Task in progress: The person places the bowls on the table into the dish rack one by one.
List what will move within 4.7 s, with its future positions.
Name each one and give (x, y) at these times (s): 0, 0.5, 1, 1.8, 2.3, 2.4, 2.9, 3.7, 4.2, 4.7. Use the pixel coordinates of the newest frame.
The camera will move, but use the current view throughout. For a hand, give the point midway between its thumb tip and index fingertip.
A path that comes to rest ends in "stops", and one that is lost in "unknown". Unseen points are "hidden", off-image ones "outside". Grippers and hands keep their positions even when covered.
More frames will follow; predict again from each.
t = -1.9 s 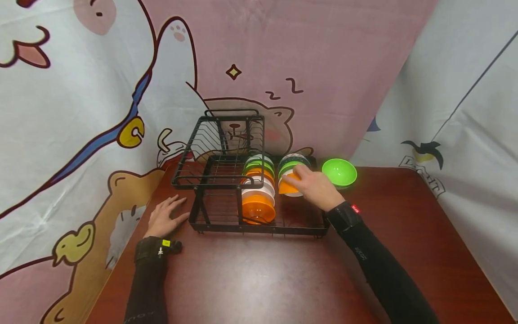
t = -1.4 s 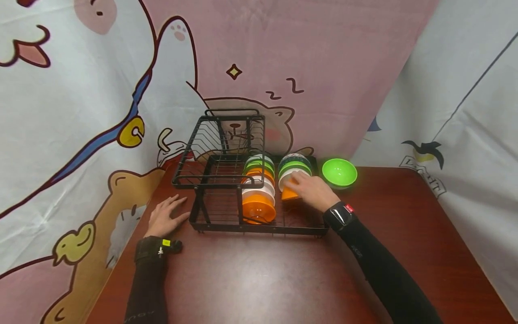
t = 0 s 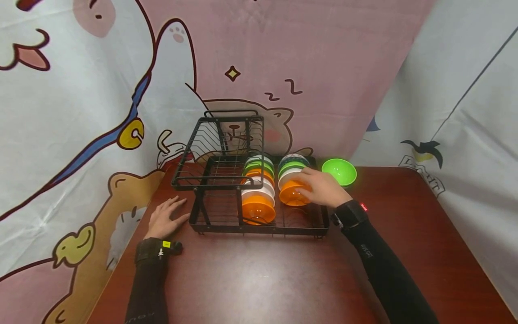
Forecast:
green plastic bowl: (339, 172) (339, 172) (339, 172) (337, 171) (346, 163) (357, 159) (373, 163) (295, 182) (290, 199) (288, 200)
right hand: (293, 186) (323, 147) (352, 149) (355, 166) (366, 155) (371, 154) (380, 158) (304, 172) (291, 195) (292, 195)

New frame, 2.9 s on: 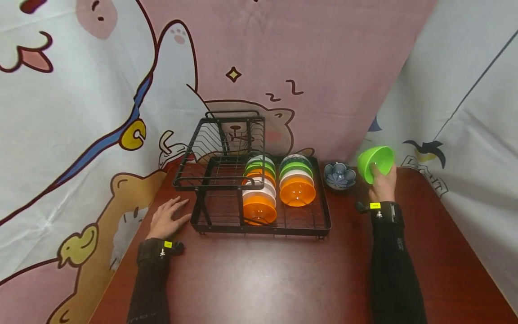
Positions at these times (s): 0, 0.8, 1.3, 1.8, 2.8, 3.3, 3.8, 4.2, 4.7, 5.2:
green plastic bowl: (375, 163) (296, 182) (290, 200) (289, 200) (299, 202) stops
blue flower-shaped ceramic bowl: (339, 176) (339, 176) (339, 176) (339, 176) (339, 176) (339, 176) (339, 176) (338, 175) (342, 174) (340, 165)
right hand: (382, 158) (305, 173) (292, 195) (293, 196) (293, 195) (317, 153) (348, 142) (351, 169) (354, 173) (354, 157)

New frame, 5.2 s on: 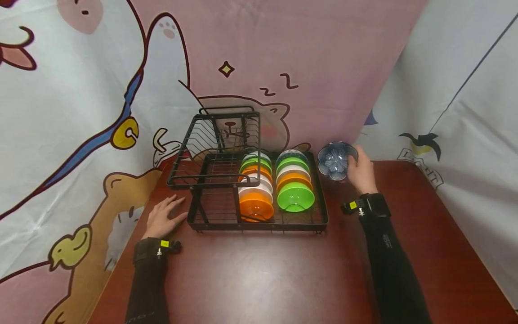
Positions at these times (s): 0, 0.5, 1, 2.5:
blue flower-shaped ceramic bowl: (336, 160) (296, 186) (292, 198) (292, 210)
right hand: (350, 151) (307, 179) (296, 199) (293, 200)

